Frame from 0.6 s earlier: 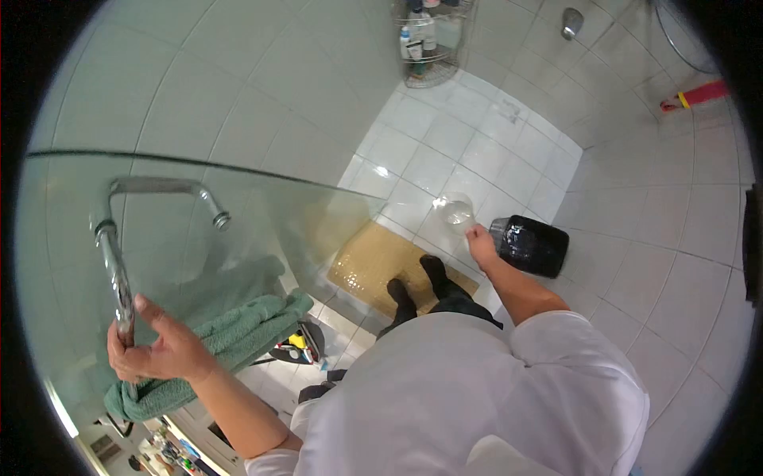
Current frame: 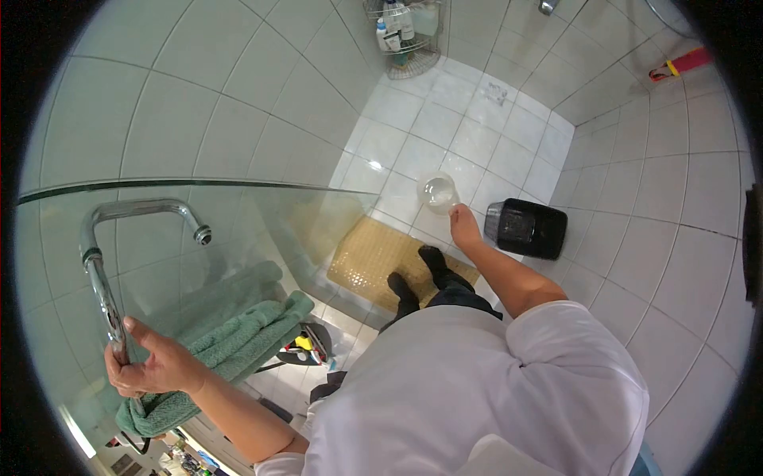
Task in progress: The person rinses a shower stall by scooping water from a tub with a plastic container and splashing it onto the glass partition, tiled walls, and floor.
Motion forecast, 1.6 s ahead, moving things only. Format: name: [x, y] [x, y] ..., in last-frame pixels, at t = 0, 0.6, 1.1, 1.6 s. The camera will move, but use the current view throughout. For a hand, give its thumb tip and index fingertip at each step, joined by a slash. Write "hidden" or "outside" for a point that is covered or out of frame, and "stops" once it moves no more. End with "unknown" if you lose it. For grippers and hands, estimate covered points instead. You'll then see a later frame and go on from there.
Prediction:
clear plastic container: [438, 193] [446, 207] [402, 88] [440, 184]
right hand: [452, 209]/[453, 210] [455, 212]/[459, 217] [407, 106]/[412, 109] [448, 198]/[452, 201]

